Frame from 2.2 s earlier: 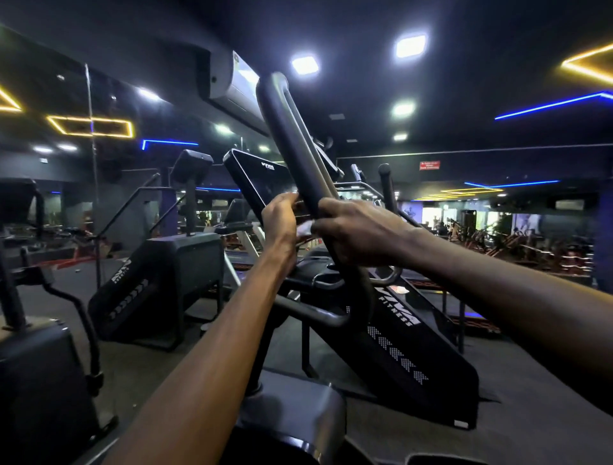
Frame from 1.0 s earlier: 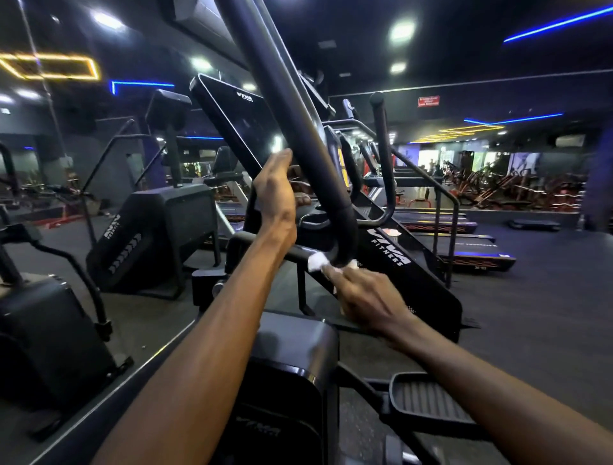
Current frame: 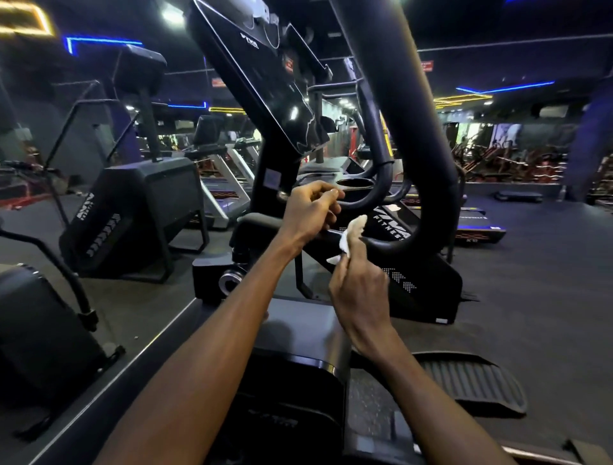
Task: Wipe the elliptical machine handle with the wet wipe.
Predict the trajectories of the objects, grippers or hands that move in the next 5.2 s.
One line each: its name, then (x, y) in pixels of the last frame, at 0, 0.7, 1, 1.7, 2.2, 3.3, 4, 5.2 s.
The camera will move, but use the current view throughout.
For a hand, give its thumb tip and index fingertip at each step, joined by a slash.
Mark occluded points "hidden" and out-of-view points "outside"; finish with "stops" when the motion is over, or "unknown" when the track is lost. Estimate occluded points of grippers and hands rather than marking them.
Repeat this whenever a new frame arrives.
white wet wipe: (351, 236) (304, 221) (288, 213) (334, 225) (307, 217) hidden (240, 230) (277, 253)
left hand: (333, 194)/(342, 200) (279, 211)/(287, 209) (274, 214)/(284, 210) (318, 239)/(329, 219) (288, 235)/(296, 214) (252, 225)/(258, 209) (233, 233)/(234, 218) (271, 255)/(270, 237)
right hand: (342, 257)/(351, 223) (299, 242)/(308, 219) (276, 231)/(283, 207) (356, 197)/(354, 193) (329, 201)/(331, 201) (274, 207)/(282, 207) (271, 209)/(281, 211) (273, 260)/(269, 253)

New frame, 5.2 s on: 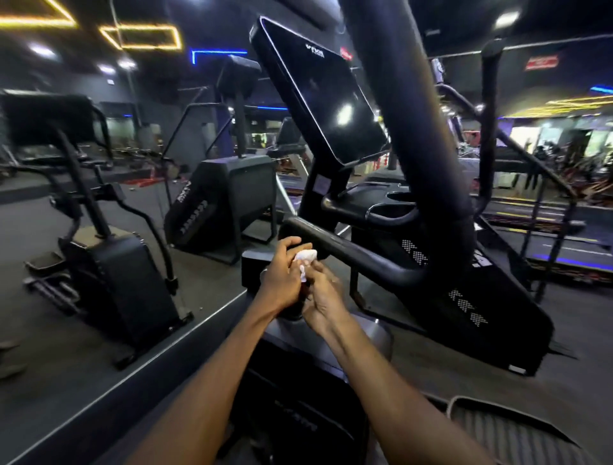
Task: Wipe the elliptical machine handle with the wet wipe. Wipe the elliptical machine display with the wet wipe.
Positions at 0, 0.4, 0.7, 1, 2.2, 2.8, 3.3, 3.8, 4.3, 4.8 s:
white wet wipe: (305, 261) (349, 280) (390, 299) (423, 297) (460, 98) (576, 196) (601, 236) (603, 254) (562, 263) (496, 224)
left hand: (299, 262)/(301, 244) (326, 244)/(335, 237) (363, 244)/(377, 242) (404, 250)/(410, 252) (414, 173)/(411, 162) (554, 185)/(545, 179) (584, 212)/(587, 206) (598, 211)/(600, 224) (566, 191)/(571, 197) (480, 175)/(475, 171)
right hand: (299, 267)/(297, 259) (364, 271)/(365, 260) (384, 289)/(390, 273) (412, 308)/(417, 286) (465, 135)/(454, 90) (557, 202)/(598, 200) (606, 227)/outside outside/(601, 227) (567, 242)/(556, 229) (507, 204)/(474, 211)

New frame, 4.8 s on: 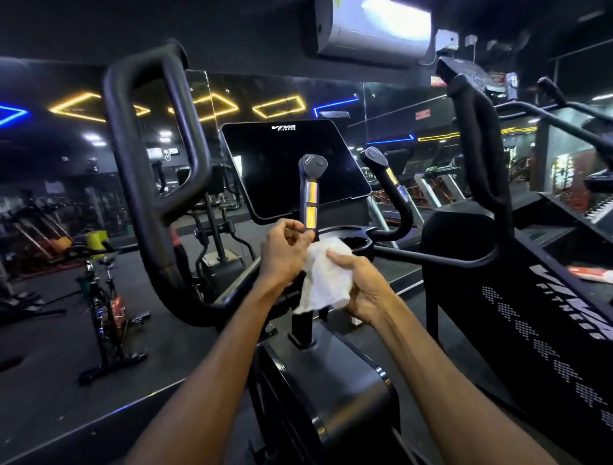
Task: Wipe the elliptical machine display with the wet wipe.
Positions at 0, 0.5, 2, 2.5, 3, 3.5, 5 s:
white wet wipe: (326, 275) (328, 197) (300, 205) (290, 196) (297, 163) (310, 155) (330, 172)
left hand: (310, 231)/(305, 228) (289, 218)/(293, 219) (289, 226)/(288, 226) (274, 226)/(276, 223) (285, 198)/(290, 198) (288, 188)/(295, 195) (280, 204)/(277, 200)
right hand: (322, 258)/(315, 262) (318, 192)/(302, 199) (294, 236)/(294, 221) (296, 229)/(300, 220) (291, 177)/(297, 181) (323, 159)/(306, 165) (325, 171)/(325, 167)

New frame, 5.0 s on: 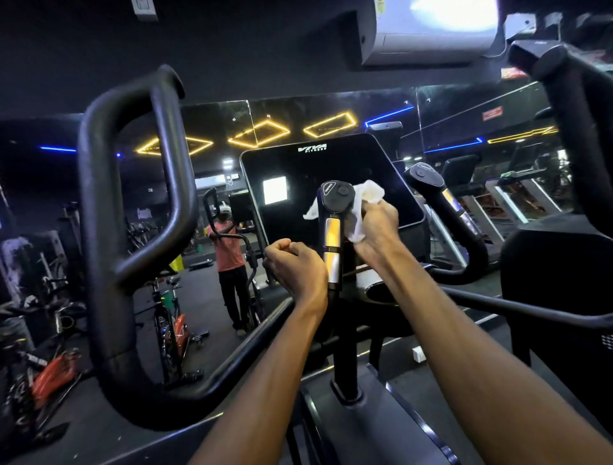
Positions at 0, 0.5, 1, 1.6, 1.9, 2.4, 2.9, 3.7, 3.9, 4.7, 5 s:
white wet wipe: (359, 203) (355, 188) (356, 196) (338, 279) (322, 299) (348, 299) (317, 336) (333, 341) (323, 343) (293, 330) (307, 308)
left hand: (295, 247)/(291, 242) (294, 254)/(293, 248) (295, 255)/(294, 247) (285, 254)/(276, 249) (294, 237)/(298, 237) (321, 223)/(335, 246) (324, 224)/(340, 247) (322, 228)/(338, 246) (321, 230)/(338, 247) (287, 316)/(305, 326) (302, 318)/(316, 311)
right hand: (353, 202)/(352, 197) (350, 184)/(322, 199) (357, 185)/(342, 191) (338, 250)/(331, 278) (346, 253)/(317, 277) (335, 278)/(311, 301) (346, 307)/(310, 324) (329, 323)/(316, 324) (337, 308)/(321, 311) (355, 315)/(342, 328) (335, 253)/(325, 268)

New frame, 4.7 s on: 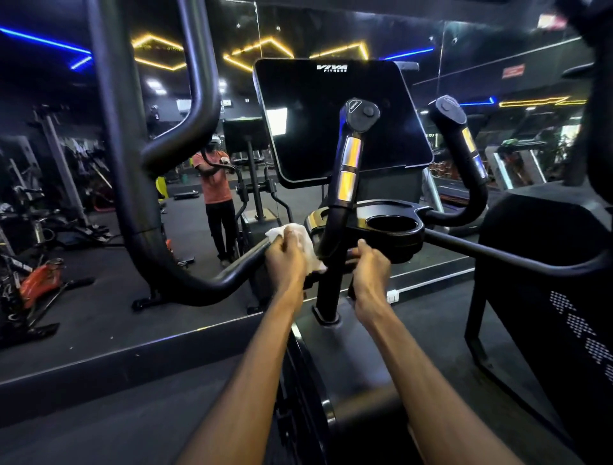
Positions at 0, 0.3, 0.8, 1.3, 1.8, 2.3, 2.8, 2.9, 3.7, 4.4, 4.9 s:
white wet wipe: (299, 244) (313, 226) (315, 242) (331, 223) (335, 224) (345, 212) (318, 224) (323, 232) (341, 253) (329, 264) (389, 348)
left hand: (294, 230)/(310, 241) (308, 233)/(320, 231) (331, 238)/(336, 224) (344, 217)/(330, 216) (339, 217)/(335, 222) (346, 225)/(343, 215) (300, 232)/(308, 219) (302, 230)/(310, 219) (301, 254)/(312, 241) (307, 272)/(313, 268) (389, 346)/(387, 341)
right hand: (359, 235)/(344, 246) (351, 173)/(338, 188) (347, 181)/(337, 196) (348, 188)/(332, 211) (360, 214)/(339, 234) (364, 206)/(372, 199) (340, 225)/(342, 218) (346, 234)/(346, 228) (329, 262)/(331, 254) (323, 280)/(330, 264) (389, 346)/(392, 333)

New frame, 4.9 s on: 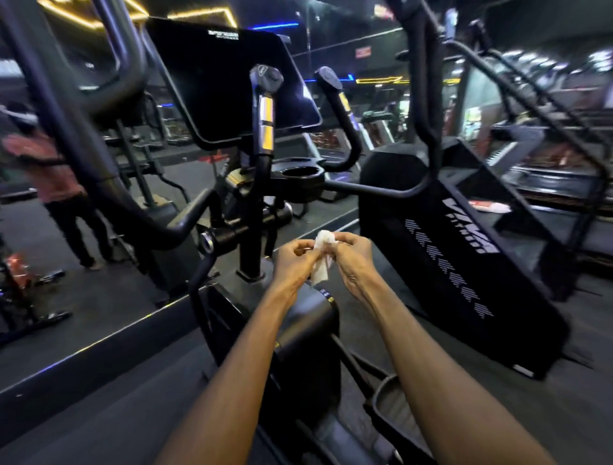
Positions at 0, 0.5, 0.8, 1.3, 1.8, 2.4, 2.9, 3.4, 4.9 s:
white wet wipe: (323, 252) (479, 306) outside outside hidden hidden outside outside (381, 126)
left hand: (323, 250)/(320, 248) (486, 279)/(481, 285) outside outside unknown
right hand: (322, 250)/(323, 242) (498, 296)/(497, 290) outside unknown

